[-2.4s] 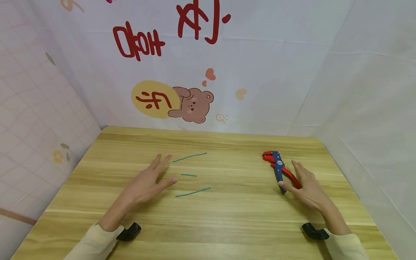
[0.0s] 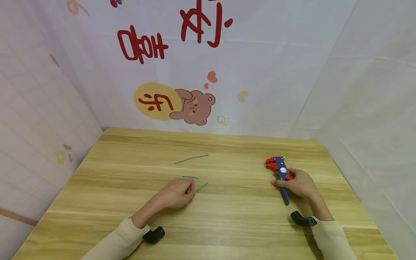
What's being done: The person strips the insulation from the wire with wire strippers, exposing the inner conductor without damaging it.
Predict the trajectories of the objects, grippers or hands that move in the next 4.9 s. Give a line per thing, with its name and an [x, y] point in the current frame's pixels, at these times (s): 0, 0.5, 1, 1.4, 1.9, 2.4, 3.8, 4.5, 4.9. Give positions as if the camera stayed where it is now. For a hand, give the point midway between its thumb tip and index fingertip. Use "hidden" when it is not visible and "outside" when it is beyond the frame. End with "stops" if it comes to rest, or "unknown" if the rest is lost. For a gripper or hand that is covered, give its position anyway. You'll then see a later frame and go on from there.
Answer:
red and blue wire stripper: [283, 170] [285, 169] [286, 168] [282, 167] [271, 169] [265, 171] [245, 175] stops
long green wire: [196, 191] [195, 190] [196, 189] [197, 185] [196, 181] [198, 179] [201, 172] [204, 166] [207, 166]
left hand: [192, 194] [194, 193] [194, 192] [195, 189] [194, 183] [196, 181] [201, 175] [204, 169] [207, 168]
right hand: [280, 180] [279, 179] [278, 177] [272, 173] [262, 176] [255, 178] [234, 184] stops

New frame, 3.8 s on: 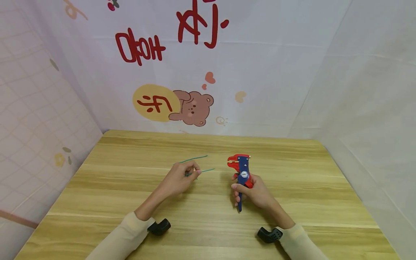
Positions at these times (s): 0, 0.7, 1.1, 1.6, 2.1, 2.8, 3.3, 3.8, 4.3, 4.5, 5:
long green wire: [199, 172] [202, 166] [205, 166] [207, 164] [210, 163] [213, 164] stops
left hand: [200, 175] [202, 169] [206, 168] [207, 166] [211, 166] [213, 167] stops
right hand: [233, 184] [229, 184] [230, 184] [229, 184] [229, 185] [228, 187] [228, 188] [228, 190] [227, 189] [226, 187] [227, 192]

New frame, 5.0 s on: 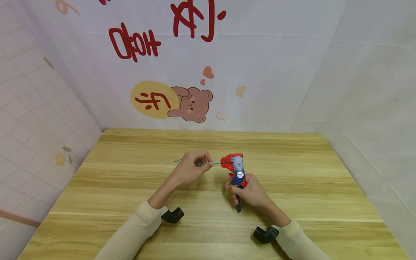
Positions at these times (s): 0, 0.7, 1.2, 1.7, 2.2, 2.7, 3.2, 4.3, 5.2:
long green wire: [213, 163] [213, 162] [212, 162] [213, 161] [213, 161] [212, 161] [209, 163] [208, 163] [190, 157]
left hand: [212, 166] [213, 165] [212, 165] [213, 164] [213, 163] [212, 164] [210, 166] [208, 167] [190, 160]

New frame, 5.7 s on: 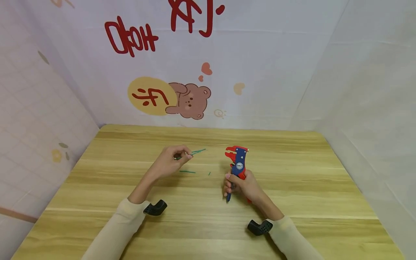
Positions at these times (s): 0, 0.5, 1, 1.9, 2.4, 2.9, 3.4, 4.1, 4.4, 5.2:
red and blue wire stripper: [239, 167] [243, 165] [246, 164] [254, 161] [254, 161] [254, 162] [254, 162] [247, 166] [243, 168] [236, 171]
long green wire: [187, 155] [185, 158] [182, 161] [179, 167] [166, 167] stops
short green wire: [188, 172] [188, 172] [188, 172] [188, 172] [188, 172] [188, 175] [191, 164] [200, 160] [203, 158] [209, 157]
left hand: [192, 159] [187, 161] [184, 164] [182, 169] [185, 173] [184, 175] [188, 165] [196, 162] [199, 162] [206, 161]
right hand: [227, 178] [232, 176] [234, 176] [243, 173] [243, 173] [243, 173] [243, 174] [237, 178] [232, 180] [227, 184]

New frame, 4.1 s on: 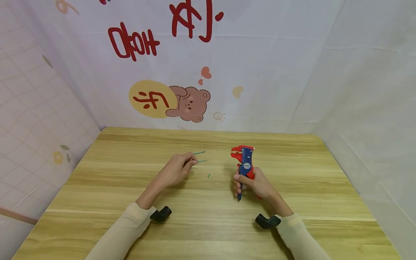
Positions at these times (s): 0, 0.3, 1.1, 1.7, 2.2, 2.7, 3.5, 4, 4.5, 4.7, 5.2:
red and blue wire stripper: [246, 167] [242, 168] [236, 172] [233, 173] stops
short green wire: [200, 161] [203, 159] [209, 158] [212, 160] stops
left hand: [196, 163] [199, 163] [206, 162] [208, 163] stops
right hand: [236, 179] [232, 181] [226, 185] [223, 187] [222, 187] [221, 187] [216, 185] [219, 188] [220, 189] stops

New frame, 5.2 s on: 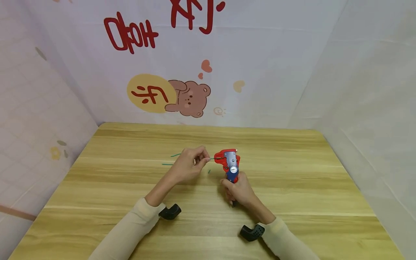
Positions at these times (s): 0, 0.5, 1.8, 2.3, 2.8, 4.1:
red and blue wire stripper: [233, 170] [232, 170] [231, 171] [231, 171] [232, 171] [243, 162]
short green wire: [213, 158] [210, 159] [211, 159] [210, 160] [209, 160] [184, 165]
left hand: [209, 162] [206, 161] [207, 163] [206, 163] [203, 163] [182, 168]
right hand: [223, 185] [222, 185] [221, 187] [221, 186] [221, 186] [231, 173]

